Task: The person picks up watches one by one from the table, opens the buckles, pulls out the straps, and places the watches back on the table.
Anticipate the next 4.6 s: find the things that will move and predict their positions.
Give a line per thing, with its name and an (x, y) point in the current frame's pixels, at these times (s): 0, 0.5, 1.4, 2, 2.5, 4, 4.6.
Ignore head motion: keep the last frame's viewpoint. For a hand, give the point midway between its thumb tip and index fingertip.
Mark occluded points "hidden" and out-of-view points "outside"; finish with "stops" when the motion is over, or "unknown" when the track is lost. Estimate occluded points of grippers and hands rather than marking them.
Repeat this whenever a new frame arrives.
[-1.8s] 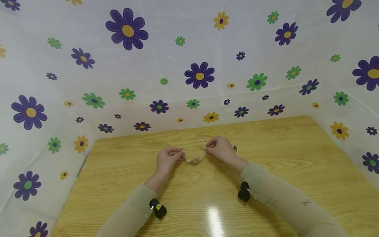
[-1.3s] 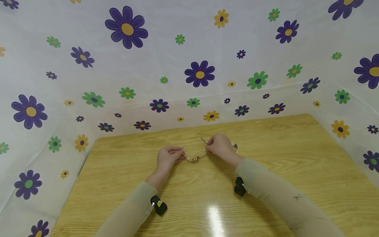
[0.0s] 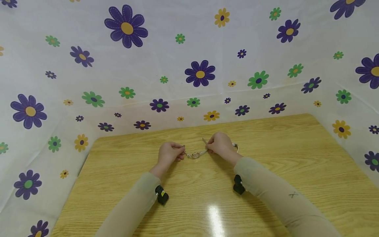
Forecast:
left hand: (179, 146) (178, 145) (176, 140) (182, 139) (189, 139) (209, 148) (213, 150)
right hand: (200, 145) (200, 144) (203, 138) (208, 136) (214, 135) (230, 142) (230, 145)

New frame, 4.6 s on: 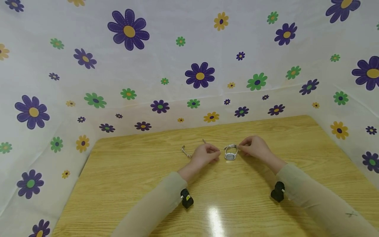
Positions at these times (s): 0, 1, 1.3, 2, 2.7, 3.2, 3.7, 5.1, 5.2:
white digital watch: (230, 153) (231, 153) (230, 154) (228, 153) (226, 152) (222, 153) (219, 154) (210, 160) (210, 160)
left hand: (213, 150) (216, 148) (217, 149) (216, 150) (214, 149) (211, 150) (208, 151) (200, 156) (199, 156)
right hand: (229, 146) (227, 147) (226, 147) (223, 146) (221, 145) (219, 146) (216, 148) (208, 152) (208, 152)

